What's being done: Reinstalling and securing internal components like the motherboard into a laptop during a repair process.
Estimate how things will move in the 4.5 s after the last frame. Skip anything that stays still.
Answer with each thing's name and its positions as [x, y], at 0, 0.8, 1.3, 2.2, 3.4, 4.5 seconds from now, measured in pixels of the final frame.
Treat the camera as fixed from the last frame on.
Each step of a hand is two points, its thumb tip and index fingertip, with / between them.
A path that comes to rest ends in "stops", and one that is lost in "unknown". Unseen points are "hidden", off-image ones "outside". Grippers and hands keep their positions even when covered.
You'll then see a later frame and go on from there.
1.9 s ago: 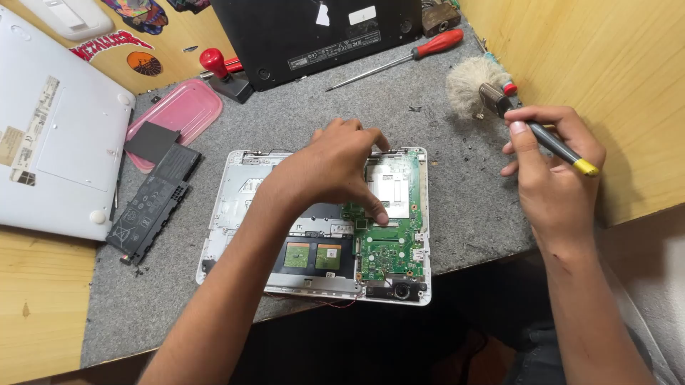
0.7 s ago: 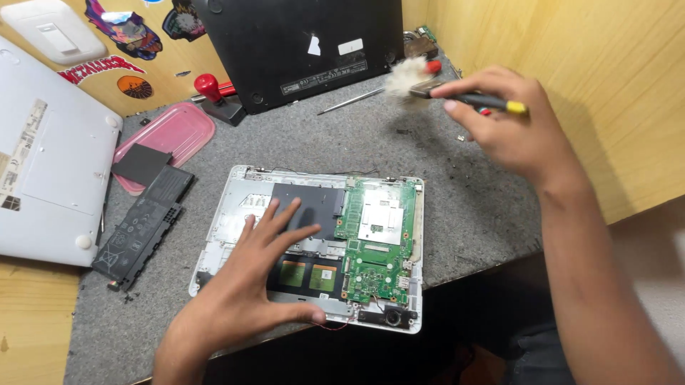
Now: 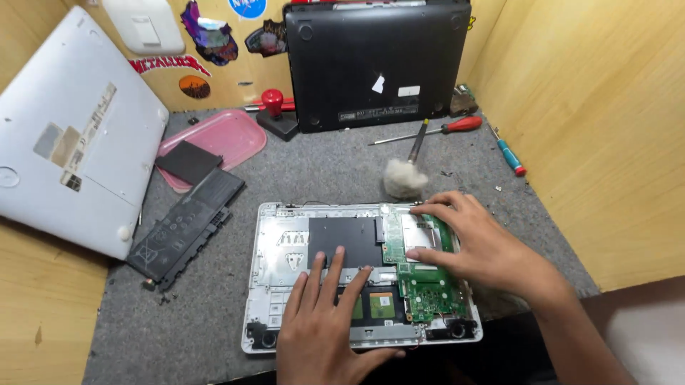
left hand: [409, 350]/[368, 266] [435, 369]/[413, 262] [440, 370]/[415, 267] [438, 335]/[407, 252] [430, 316]/[406, 252] [429, 298]/[423, 255]
right hand: [411, 256]/[411, 213] [477, 324]/[462, 297] [472, 349]/[466, 310] [452, 275]/[460, 244] [432, 280]/[446, 235] [442, 290]/[432, 254]

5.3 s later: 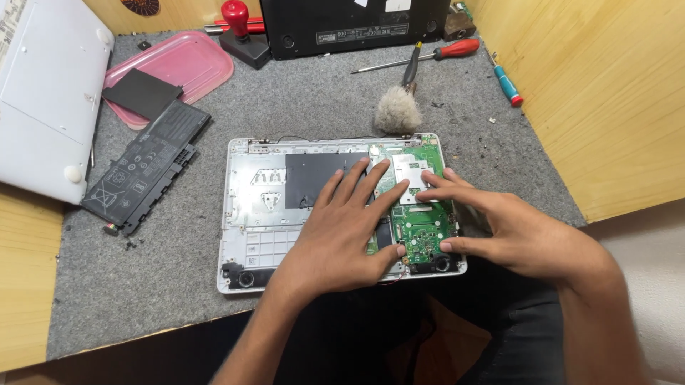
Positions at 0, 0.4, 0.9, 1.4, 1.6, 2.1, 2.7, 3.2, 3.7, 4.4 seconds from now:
brush with fluffy bristles and black handle: [405, 91] [405, 91] [385, 61] [277, 96] stops
long red-handled screwdriver: [430, 57] [430, 57] [422, 56] [416, 55] [443, 67] [512, 170] [650, 197] [679, 152] outside [652, 162]
open white laptop chassis with green motherboard: [339, 209] [339, 209] [339, 209] [339, 209] [337, 218] [334, 220] [335, 217] [332, 204] [328, 195] [328, 195]
left hand: [404, 248]/[407, 179] [397, 242]/[407, 179] [430, 251]/[405, 179] [424, 241]/[404, 177] [423, 239]/[406, 176] [427, 228]/[401, 168] [434, 229]/[399, 167] [416, 233]/[418, 163] [416, 233]/[413, 159] [412, 224]/[417, 155]
right hand: [442, 250]/[414, 200] [470, 167]/[460, 150] [401, 70]/[394, 54] [446, 68]/[418, 50] [444, 71]/[446, 63] [537, 165]/[504, 147] [633, 167]/[596, 201] [668, 121]/[622, 163] [680, 89]/[632, 135] [641, 137]/[601, 168]

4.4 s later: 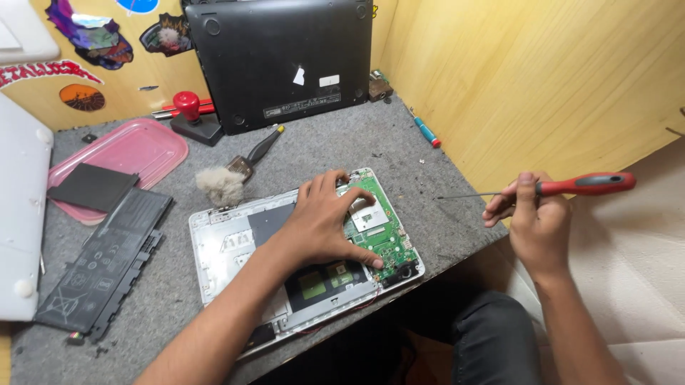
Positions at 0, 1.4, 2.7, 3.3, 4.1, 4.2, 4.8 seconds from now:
long red-handled screwdriver: [536, 189] [501, 231] [483, 236] [484, 220] [483, 221] [483, 221] [478, 215]
left hand: [381, 266]/[372, 205] [379, 236]/[373, 235] [371, 236]/[370, 235] [373, 238]/[368, 235] [371, 233]/[368, 233] stops
right hand: [525, 171]/[507, 195] [497, 210]/[472, 235] [473, 223]/[458, 232] [473, 206]/[472, 220] [474, 208]/[477, 219] [475, 208]/[477, 220] [463, 206]/[464, 216]

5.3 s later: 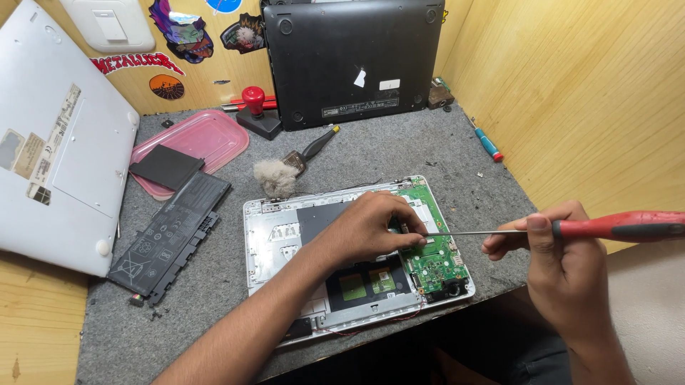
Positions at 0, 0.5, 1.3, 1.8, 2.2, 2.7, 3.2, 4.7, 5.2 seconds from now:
long red-handled screwdriver: [552, 230] [556, 236] [574, 208] [551, 193] [551, 191] [567, 196] [561, 205] [558, 206] [573, 202]
tiny screw: [427, 234] [424, 241] [445, 227] [442, 223] [441, 224] [432, 222] [424, 215] [424, 222] [433, 219]
left hand: [425, 243]/[424, 239] [427, 253]/[418, 243] [429, 247]/[426, 228] [428, 245]/[428, 225] [427, 244]/[437, 221] [434, 237]/[432, 225] [426, 225]/[425, 223] [422, 226]/[424, 224] [423, 228]/[429, 209]
right hand: [535, 216]/[526, 230] [538, 222]/[526, 237] [558, 191]/[552, 211] [533, 176]/[530, 201] [530, 176]/[531, 199] [550, 179]/[543, 200] [544, 189]/[540, 201] [540, 192]/[539, 204] [557, 186]/[550, 199]

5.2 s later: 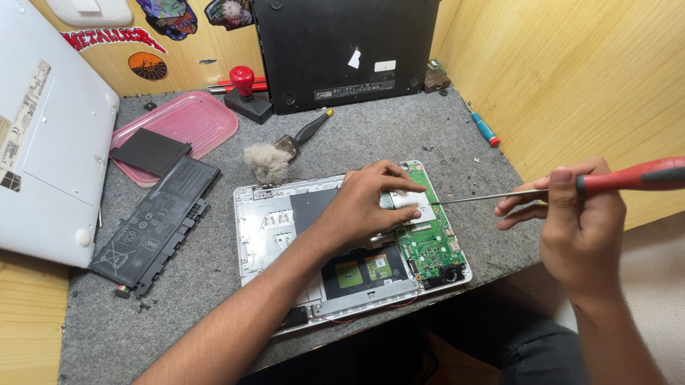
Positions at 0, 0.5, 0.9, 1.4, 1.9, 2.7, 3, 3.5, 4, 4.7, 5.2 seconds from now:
long red-handled screwdriver: [576, 185] [554, 155] [536, 152] [533, 152] [532, 150] [523, 133] [521, 140] [517, 142] [521, 150] stops
tiny screw: [431, 204] [444, 211] [438, 208] [437, 209] [438, 207] hidden hidden hidden hidden hidden hidden
left hand: [420, 214]/[426, 194] [419, 218]/[428, 207] [420, 218]/[428, 205] [419, 218]/[427, 205] [421, 218]/[429, 204] [566, 97]/[582, 77] [586, 100]/[623, 61] [588, 97]/[629, 67] [595, 99]/[633, 71] stops
right hand: [560, 168]/[552, 182] [533, 140]/[531, 168] [515, 137]/[516, 167] [510, 136]/[510, 166] [510, 136]/[510, 166] [505, 142]/[495, 185] [495, 142]/[492, 193] [507, 149]/[491, 194] [508, 152]/[494, 194] [505, 147]/[495, 193] [504, 147]/[494, 194]

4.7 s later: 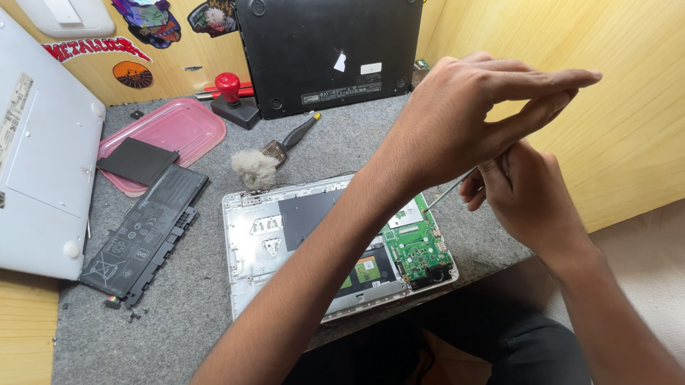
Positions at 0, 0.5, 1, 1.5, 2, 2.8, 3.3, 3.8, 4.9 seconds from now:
long red-handled screwdriver: [499, 151] [497, 150] [559, 148] [578, 162] [521, 104] [436, 170] stops
tiny screw: hidden hidden [442, 201] [443, 204] [438, 202] [439, 193] [434, 188] [432, 193] [420, 208]
left hand: [562, 104]/[598, 74] [562, 102]/[597, 75] [500, 83]/[518, 70] [444, 212]/[441, 207] [428, 207]/[434, 202] [441, 200]/[434, 198] [435, 189]/[426, 191] [427, 199]/[418, 179] [419, 200]/[411, 184]
right hand: [483, 149]/[475, 195] [482, 149]/[474, 195] [538, 129]/[532, 162] [561, 143]/[551, 170] [511, 88]/[498, 107] [443, 194]/[443, 192] [436, 189]/[437, 185] [435, 197]/[437, 194] [433, 219]/[425, 208]

